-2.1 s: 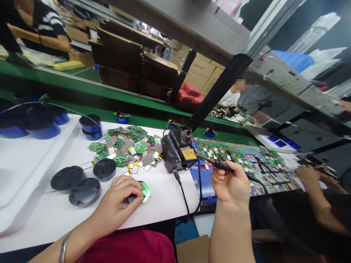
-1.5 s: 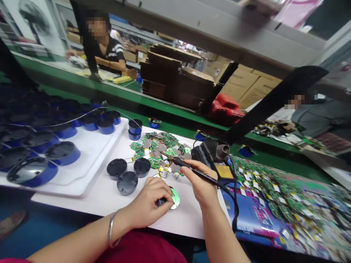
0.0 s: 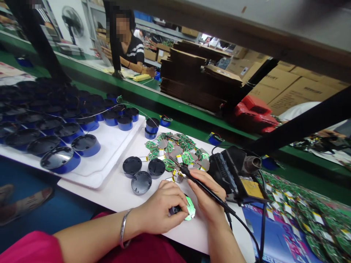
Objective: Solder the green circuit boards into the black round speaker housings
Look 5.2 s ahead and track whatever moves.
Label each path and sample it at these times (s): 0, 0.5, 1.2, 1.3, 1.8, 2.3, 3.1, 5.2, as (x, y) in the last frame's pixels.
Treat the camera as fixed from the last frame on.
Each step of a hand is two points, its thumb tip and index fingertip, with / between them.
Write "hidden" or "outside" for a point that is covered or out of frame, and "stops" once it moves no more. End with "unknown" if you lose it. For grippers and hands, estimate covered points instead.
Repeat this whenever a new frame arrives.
black soldering iron: (200, 183) (200, 181) (241, 233) (241, 250) (212, 240) (214, 240) (224, 238) hidden
left hand: (186, 213)/(188, 217) (186, 212)/(187, 216) (185, 212)/(187, 217) (185, 212)/(186, 217) (189, 213)/(189, 218) (190, 213)/(189, 216) (200, 214)/(198, 221) (34, 197)/(40, 189)
right hand: (190, 181)/(190, 175) (189, 178)/(189, 172) (228, 224)/(237, 215) (221, 231)/(229, 221) (195, 223)/(199, 216) (196, 220)/(199, 216) (197, 218)/(209, 212) unknown

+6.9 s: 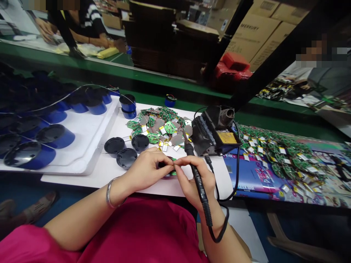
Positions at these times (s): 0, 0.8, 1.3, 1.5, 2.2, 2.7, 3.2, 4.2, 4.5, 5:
black soldering iron: (196, 175) (196, 183) (188, 185) (195, 186) (217, 212) (209, 208) (205, 206) (217, 186) (196, 183) (189, 186)
left hand: (174, 166)/(177, 169) (172, 165)/(172, 169) (168, 170)/(169, 174) stops
right hand: (179, 167)/(180, 162) (180, 174)/(182, 164) (175, 174)/(175, 168) (184, 175)/(184, 164) (209, 202)/(213, 203) (198, 202)/(205, 202) (195, 201)/(201, 200) (212, 185)/(213, 173) (185, 176)/(181, 166) (180, 175)/(176, 166)

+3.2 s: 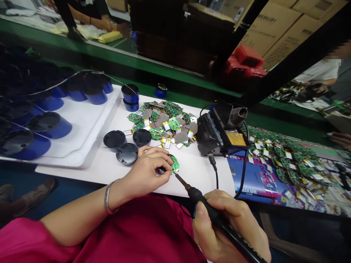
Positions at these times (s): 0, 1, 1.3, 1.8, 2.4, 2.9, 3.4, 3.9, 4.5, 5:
black soldering iron: (213, 213) (227, 193) (202, 187) (194, 189) (193, 190) (221, 174) (222, 172) (222, 171) (221, 169) (220, 168)
right hand: (201, 206)/(208, 207) (220, 191)/(224, 179) (189, 178)/(188, 167) (183, 176)/(181, 167) (182, 176)/(181, 166) (206, 165)/(211, 155) (209, 165)/(215, 168) (208, 164)/(215, 169) (205, 162)/(213, 169) (205, 163)/(213, 168)

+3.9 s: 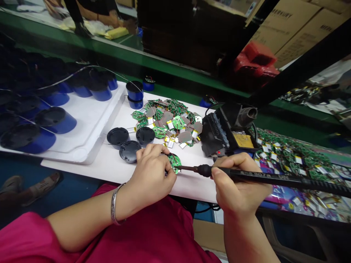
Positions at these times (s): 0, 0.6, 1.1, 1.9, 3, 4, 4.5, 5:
black soldering iron: (228, 174) (227, 172) (226, 170) (225, 176) (221, 177) (218, 181) (217, 157) (212, 154)
round green circuit board: (174, 164) (175, 163) (175, 163) (175, 164) (175, 164) (177, 166) (182, 98) hidden
black and blue round speaker housing: (169, 164) (170, 164) (170, 164) (170, 164) (170, 164) (169, 169) (175, 99) (166, 83)
left hand: (168, 169)/(169, 175) (168, 168)/(169, 173) (168, 169)/(170, 174) (169, 168)/(169, 173) (170, 169)/(170, 174) (172, 174)/(181, 152) (176, 106)/(183, 89) (177, 80)/(174, 68)
right hand: (213, 165)/(220, 171) (210, 164)/(219, 171) (210, 164)/(219, 170) (207, 169)/(218, 174) (205, 166)/(210, 154) (200, 165)/(206, 155) (204, 145)/(213, 135) (202, 145)/(206, 136)

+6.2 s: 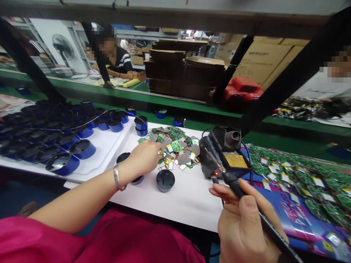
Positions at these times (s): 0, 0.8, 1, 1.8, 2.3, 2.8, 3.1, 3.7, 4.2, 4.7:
black soldering iron: (242, 196) (195, 197) (199, 199) (183, 200) (198, 197) (199, 197) (199, 196) (198, 197) (200, 199) (185, 201)
round green circuit board: hidden (171, 164) (175, 169) (167, 179) (170, 179) (170, 178) (170, 178) (169, 176) (170, 179) (168, 180)
left hand: (162, 157)/(164, 153) (171, 161)/(164, 161) (173, 166)/(166, 165) (164, 177)/(166, 179) (171, 180)/(175, 183) (172, 180)/(175, 184) (172, 181)/(174, 184) (174, 183)/(173, 187) (170, 179)/(171, 183) (166, 183)/(167, 188)
right hand: (244, 196)/(241, 181) (177, 183)/(184, 172) (182, 182)/(188, 173) (173, 186)/(171, 179) (178, 184)/(182, 176) (178, 182)/(184, 174) (178, 181)/(185, 172) (177, 182)/(184, 173) (178, 184)/(186, 175) (175, 188)/(174, 179)

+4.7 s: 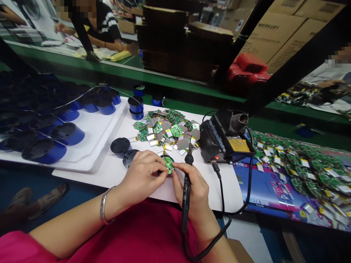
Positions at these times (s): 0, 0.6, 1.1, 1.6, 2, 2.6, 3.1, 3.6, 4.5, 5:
black soldering iron: (187, 186) (229, 204) (205, 213) (200, 209) (191, 209) (211, 195) (186, 184) (186, 189) (219, 179) (213, 179)
left hand: (166, 168)/(167, 173) (166, 168)/(167, 174) (165, 169)/(167, 175) (165, 169)/(167, 175) (166, 169)/(167, 174) (165, 169)/(167, 175) (166, 169)/(167, 175) (164, 171)/(165, 176) (160, 171)/(160, 178) (159, 171)/(161, 177)
right hand: (176, 173)/(175, 165) (225, 195)/(224, 188) (198, 208)/(200, 207) (193, 200)/(196, 203) (185, 201)/(186, 202) (202, 193)/(204, 180) (178, 174)/(171, 166) (175, 180)/(173, 171) (206, 170)/(207, 172) (199, 174)/(204, 175)

